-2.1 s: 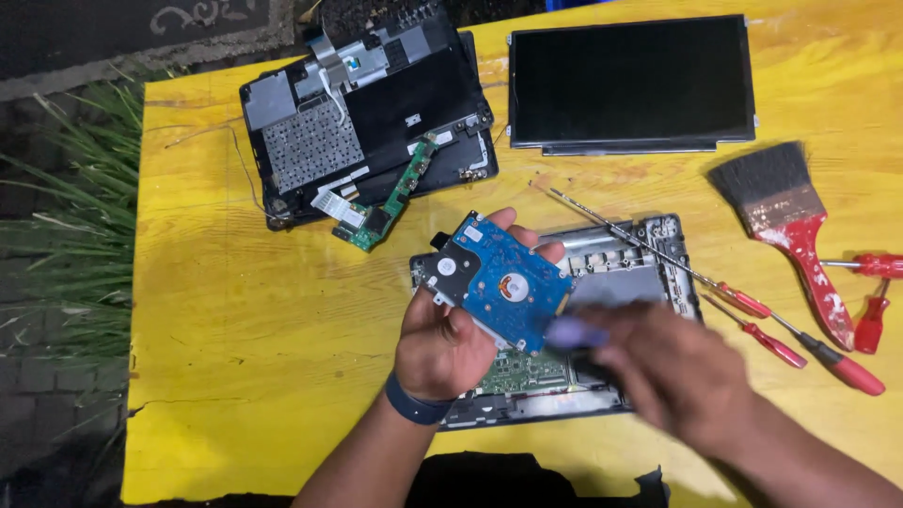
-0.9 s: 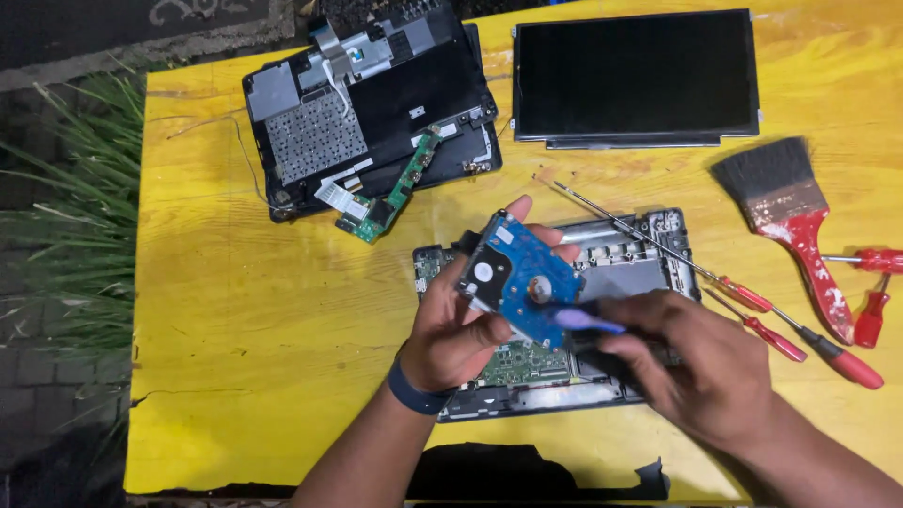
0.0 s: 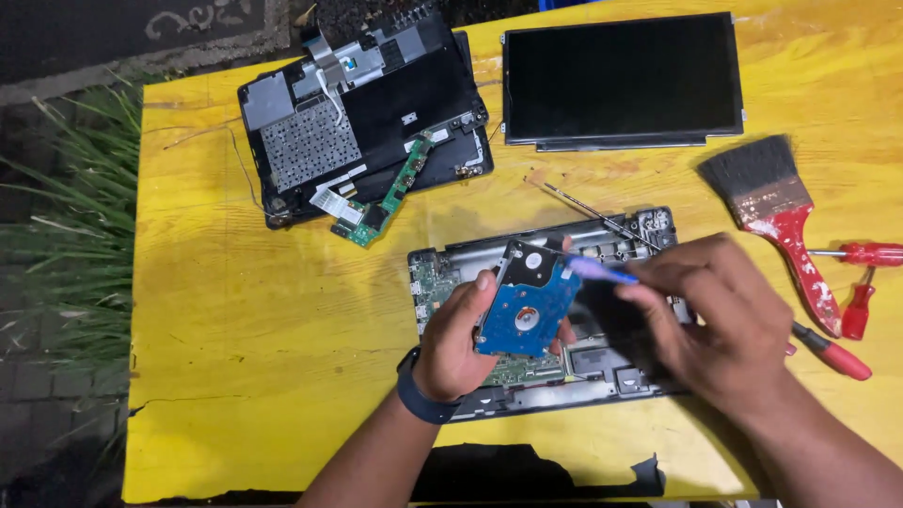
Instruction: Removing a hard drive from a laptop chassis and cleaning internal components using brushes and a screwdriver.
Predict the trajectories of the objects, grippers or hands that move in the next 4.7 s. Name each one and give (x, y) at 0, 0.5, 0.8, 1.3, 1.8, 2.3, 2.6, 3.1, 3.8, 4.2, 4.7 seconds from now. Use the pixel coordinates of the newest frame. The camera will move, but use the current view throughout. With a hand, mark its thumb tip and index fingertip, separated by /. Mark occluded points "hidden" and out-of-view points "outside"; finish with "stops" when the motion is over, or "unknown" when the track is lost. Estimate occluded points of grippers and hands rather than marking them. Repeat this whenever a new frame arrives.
laptop hard drive: (528, 301) (510, 284) (514, 266) (546, 282) (575, 298) (576, 276) (579, 277) (578, 278) (583, 283) (579, 275) (397, 225)
blue toothbrush: (618, 277) (562, 344) (770, 172) (764, 190) (790, 229) stops
left hand: (486, 275)/(564, 277) (499, 295)/(475, 265) (519, 284)/(486, 201) (569, 313)/(528, 227) (574, 329)/(580, 259) (533, 291)/(521, 245) (538, 291)/(528, 270) (536, 292)/(523, 267) (540, 294)/(523, 294) (572, 313)/(547, 237) (411, 260)/(370, 223)
right hand: (625, 292)/(648, 287) (579, 369)/(584, 346) (770, 190)/(784, 182) (768, 181)/(784, 147) (588, 316)/(594, 300) (613, 279)/(620, 276) (616, 280)/(626, 279) (613, 281)/(620, 280) (622, 287)/(636, 288) (621, 274)/(630, 275) (630, 274)/(614, 249)

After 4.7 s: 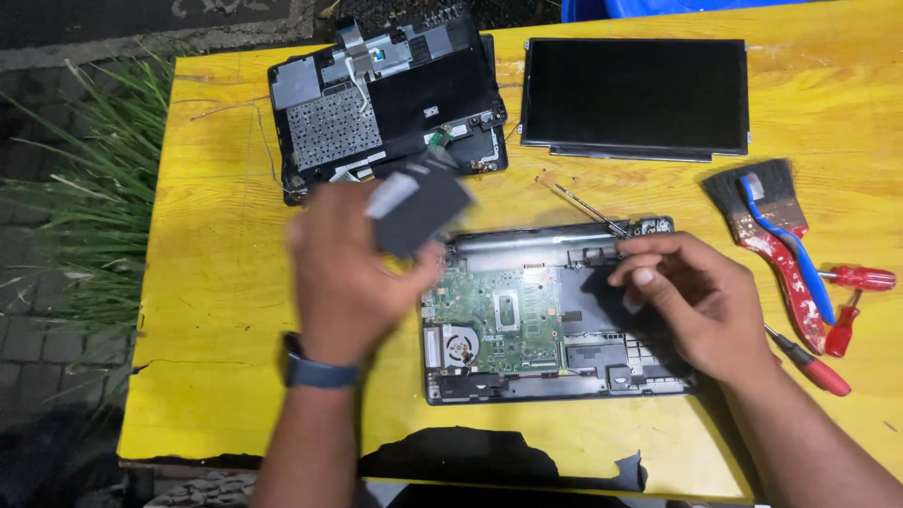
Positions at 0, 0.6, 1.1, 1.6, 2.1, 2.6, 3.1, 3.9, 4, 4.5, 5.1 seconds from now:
laptop hard drive: (419, 207) (333, 264) (341, 253) stops
long red-handled screwdriver: (607, 222) (607, 222) (607, 222) (607, 222) (669, 259) (672, 279) (667, 313) (675, 288) (666, 280) (646, 280) (672, 278)
left hand: (429, 242)/(393, 204) (333, 300)/(306, 242) (344, 291)/(310, 207) (532, 338)/(530, 283) (517, 327)/(522, 280) (510, 303)/(522, 274) (541, 318)/(552, 295) (547, 309)/(547, 295) (544, 312)/(549, 289) (538, 314)/(537, 301) (529, 308)/(539, 299)
right hand: (634, 274)/(621, 250) (635, 275)/(620, 253) (649, 262)/(642, 235) (798, 200)/(800, 194) (706, 287)/(706, 287) (689, 294)/(692, 295) (685, 316)/(680, 314) (721, 299)/(719, 276) (711, 280)/(710, 255) (694, 276)/(687, 252) (740, 261)/(738, 233)

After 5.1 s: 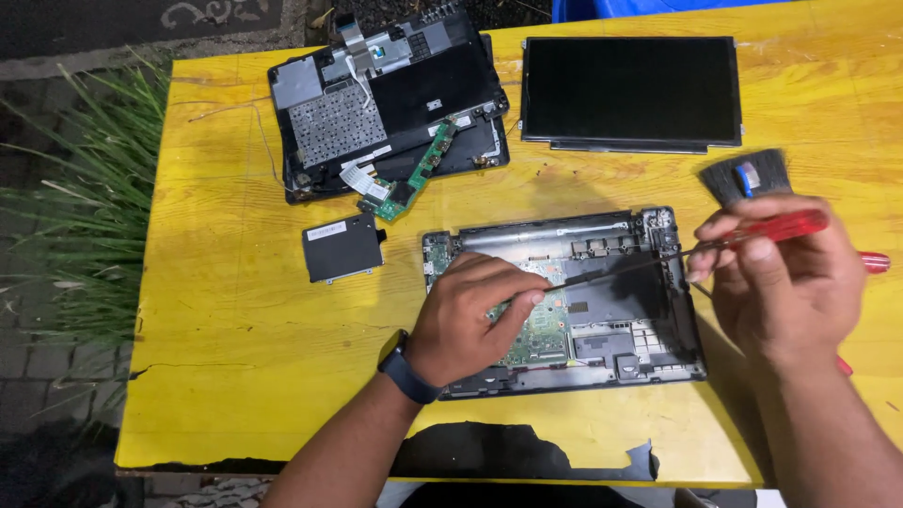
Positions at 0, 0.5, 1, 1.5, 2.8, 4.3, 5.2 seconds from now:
long red-handled screwdriver: (684, 254) (629, 185) (604, 190) (606, 197) (626, 210) (619, 217) (610, 204)
left hand: (539, 295)/(547, 287) (567, 257)/(572, 247) (561, 259)/(567, 254) (560, 256)/(567, 254) (564, 266)/(567, 257) (559, 272)/(559, 270) (559, 270)/(559, 265)
right hand: (745, 241)/(740, 214) (637, 159)/(633, 111) (600, 167)/(604, 136) (603, 172)/(607, 144) (592, 226)/(609, 226) (599, 246)/(605, 228) (602, 236)/(587, 212)

